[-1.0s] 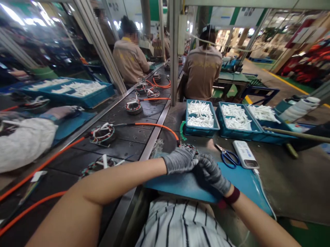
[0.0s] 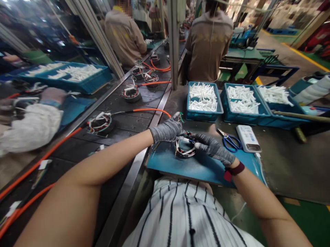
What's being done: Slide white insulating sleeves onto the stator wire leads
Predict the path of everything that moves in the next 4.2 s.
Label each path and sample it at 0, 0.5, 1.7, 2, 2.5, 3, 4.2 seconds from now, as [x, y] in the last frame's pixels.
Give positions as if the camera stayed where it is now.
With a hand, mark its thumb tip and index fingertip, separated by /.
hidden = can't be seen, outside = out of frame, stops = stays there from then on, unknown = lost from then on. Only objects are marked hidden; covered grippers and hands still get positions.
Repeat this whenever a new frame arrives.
round stator with orange cable: [185, 145] [184, 145] [177, 132] [178, 129] stops
white insulating sleeve: hidden hidden hidden hidden [202, 117] [198, 135] [186, 135]
left hand: [183, 139]/[180, 139] [178, 134]/[173, 134] [180, 140]/[182, 137] [184, 137]/[183, 135] [184, 136]/[183, 135] [183, 136]/[183, 134] [181, 137]/[182, 134]
right hand: [194, 144]/[188, 134] [190, 143]/[184, 141] unknown

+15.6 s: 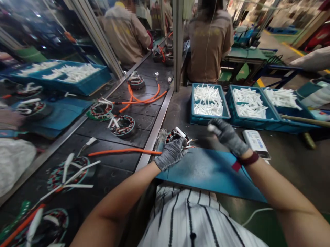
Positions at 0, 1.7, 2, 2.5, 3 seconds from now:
white insulating sleeve: [212, 128] [193, 150] stops
white insulating sleeve: hidden hidden [206, 136] [203, 140] [191, 140]
left hand: [186, 148]/[184, 146] [185, 151]/[185, 147] [187, 146]/[186, 147] [186, 144]/[188, 147] [186, 141]/[189, 140]

